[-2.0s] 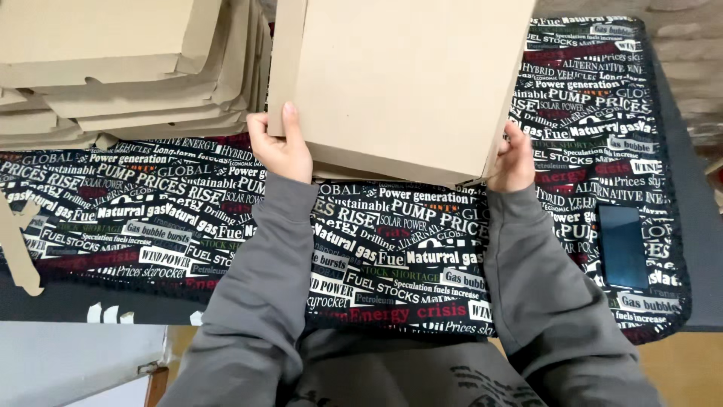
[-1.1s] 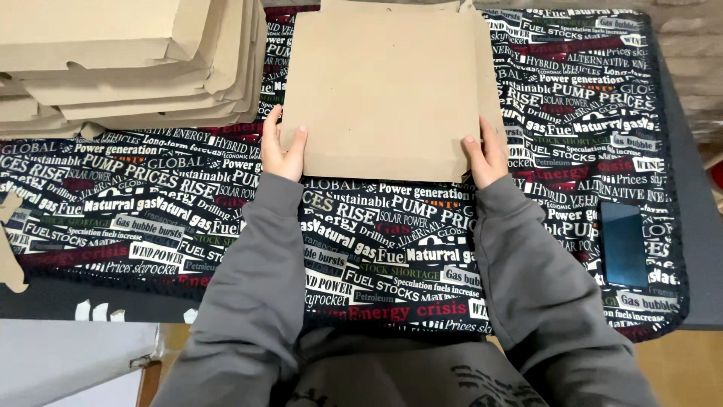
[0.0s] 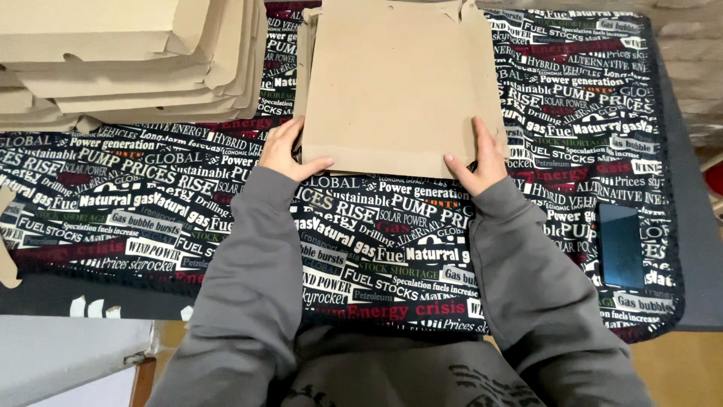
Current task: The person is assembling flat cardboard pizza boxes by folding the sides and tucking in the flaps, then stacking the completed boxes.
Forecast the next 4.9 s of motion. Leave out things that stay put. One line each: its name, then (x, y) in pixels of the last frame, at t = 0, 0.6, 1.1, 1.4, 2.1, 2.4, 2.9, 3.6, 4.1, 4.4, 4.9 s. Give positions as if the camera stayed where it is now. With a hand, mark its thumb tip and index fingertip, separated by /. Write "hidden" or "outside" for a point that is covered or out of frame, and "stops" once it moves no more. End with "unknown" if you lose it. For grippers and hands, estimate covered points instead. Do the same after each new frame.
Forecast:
brown cardboard pizza box: (391, 86) (390, 86) (394, 86) (396, 83) (398, 84) (398, 82) (399, 91) (398, 85) (384, 49) outside outside
left hand: (332, 164)/(306, 117) (334, 162)/(302, 109) (335, 173)/(304, 105) (323, 149)/(312, 109) (311, 146)/(297, 97) (324, 145)/(306, 107) (342, 146)/(300, 108) (348, 156)/(311, 101) (291, 143)/(262, 83) (66, 61)/outside (42, 36)/outside
right hand: (445, 161)/(475, 117) (448, 153)/(476, 120) (476, 141)/(489, 113) (458, 159)/(468, 122) (469, 165)/(477, 118) (464, 155)/(491, 115) (487, 138)/(495, 125) (502, 160)/(491, 116) (481, 167)/(532, 103) (336, 100)/(364, 27) (152, 24)/outside

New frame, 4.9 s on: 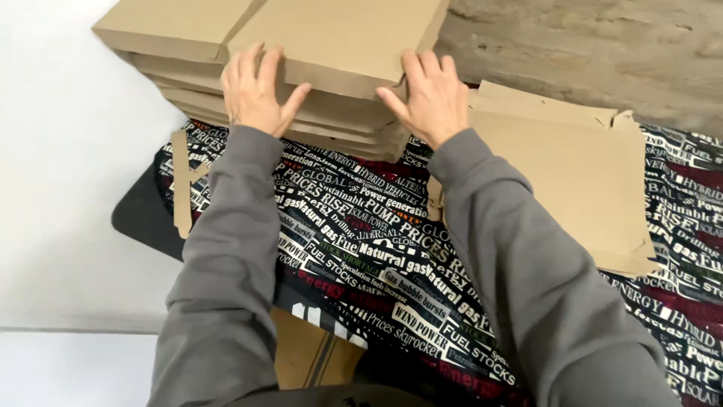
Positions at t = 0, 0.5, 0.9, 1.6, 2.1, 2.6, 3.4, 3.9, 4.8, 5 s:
brown cardboard pizza box: (339, 32) (328, 55) (362, 73) stops
brown cardboard pizza box lid with side hole: (559, 175) (559, 175) (558, 182) (558, 178) (563, 178) (546, 173) (535, 168) (558, 178) (569, 171) (566, 168)
left hand: (306, 81)/(278, 49) (316, 78)/(288, 56) (437, 226)/(447, 215) (470, 227)/(466, 222) (484, 239)/(485, 213) (422, 186)/(424, 179) (510, 269)/(492, 246) (512, 264)/(504, 262) (509, 257)/(503, 258) (509, 264)/(505, 265)
right hand: (379, 88)/(408, 64) (450, 121)/(465, 88) (532, 264)/(534, 241) (550, 246)/(548, 244) (548, 246)/(546, 243) (650, 251)/(676, 234) (534, 257)/(533, 251) (529, 257)/(528, 257) (671, 253)/(693, 249) (685, 251)/(701, 258)

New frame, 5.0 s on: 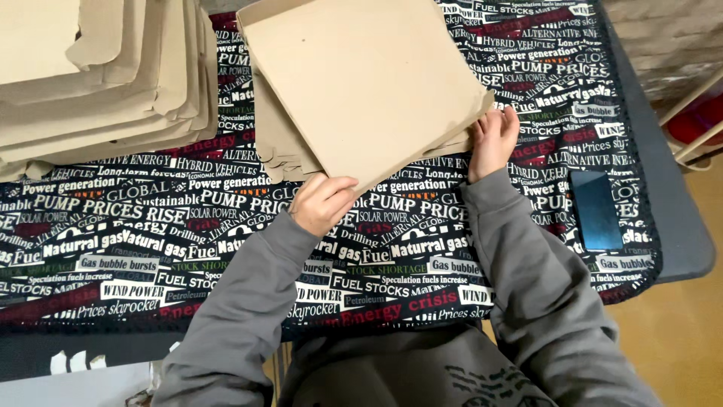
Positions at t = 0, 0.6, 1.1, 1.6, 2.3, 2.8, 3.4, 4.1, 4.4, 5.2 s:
brown cardboard pizza box lid with side hole: (361, 74) (388, 81) (380, 102) (380, 101) (377, 103) (374, 91) (380, 128) (405, 152) (404, 153) (377, 68)
left hand: (356, 193)/(354, 195) (353, 195)/(346, 194) (352, 197)/(346, 192) (353, 204)/(343, 202) (356, 202)/(355, 188) (330, 179)/(324, 175) (273, 188)/(271, 188) (290, 205)/(290, 203) (290, 206)/(290, 202) (291, 179)/(297, 184)
right hand: (493, 108)/(508, 107) (525, 108)/(526, 89) (499, 104)/(489, 95) (506, 108)/(492, 90) (499, 106)/(490, 102) (502, 107)/(490, 100) (511, 103)/(501, 91) (527, 96)/(506, 87) (531, 97)/(512, 86) (524, 102)/(513, 95)

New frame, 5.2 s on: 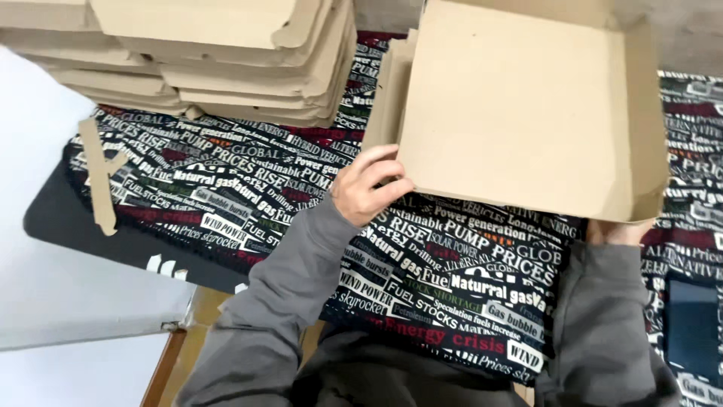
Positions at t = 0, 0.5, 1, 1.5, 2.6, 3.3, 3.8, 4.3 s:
brown cardboard pizza box lid with side hole: (525, 104) outside outside (234, 1) (234, 1) (234, 1) (234, 1) hidden
brown cardboard pizza box blank: (456, 57) (456, 57) (456, 57) (472, 115) (445, 111) (455, 140) (469, 128) (490, 128)
left hand: (407, 177)/(410, 182) (290, 68)/(271, 67) (296, 6)/outside (383, 154)/(376, 146) (331, 124)/(335, 108) (353, 129)/(323, 105) (438, 215)/(442, 210) (440, 203)/(434, 201)
right hand: (650, 179)/(637, 171) (619, 172)/(611, 171) (568, 177)/(574, 169) (530, 188)/(541, 174) (573, 179)/(571, 169) (513, 200)/(518, 192) (506, 193)/(513, 189) (478, 199)/(487, 198)

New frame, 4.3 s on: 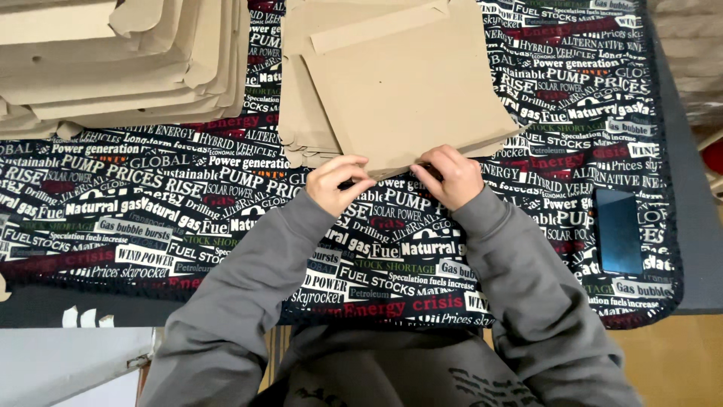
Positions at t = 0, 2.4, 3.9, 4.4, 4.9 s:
brown cardboard pizza box lid with side hole: hidden hidden (401, 76) (396, 79) (368, 92)
brown cardboard pizza box blank: (407, 88) (394, 80) hidden hidden hidden
right hand: (412, 165)/(421, 161) (454, 138)/(454, 130) (472, 121)/(485, 115) (475, 126)/(484, 118) (470, 134)/(473, 115)

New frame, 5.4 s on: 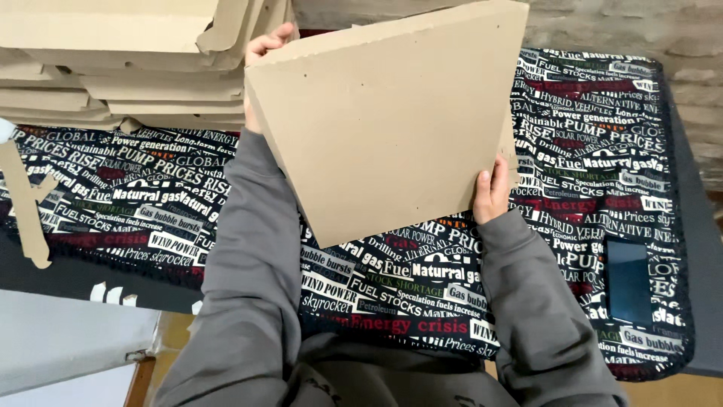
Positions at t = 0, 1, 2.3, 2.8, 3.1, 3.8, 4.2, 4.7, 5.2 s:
brown cardboard pizza box lid with side hole: (386, 122) (388, 124) (468, 88) (448, 65) (270, 8) outside outside outside hidden
left hand: (262, 53)/(277, 46) (269, 100)/(265, 67) (380, 153)/(367, 79) (343, 120)/(326, 49) (119, 52)/outside outside outside outside outside
right hand: (489, 171)/(486, 150) (483, 169)/(480, 154) (532, 154)/(526, 148) (515, 154)/(522, 120) (437, 126)/(437, 67) (402, 194)/(397, 174) (396, 201)/(391, 182) (391, 205)/(384, 190) (385, 207)/(380, 190)

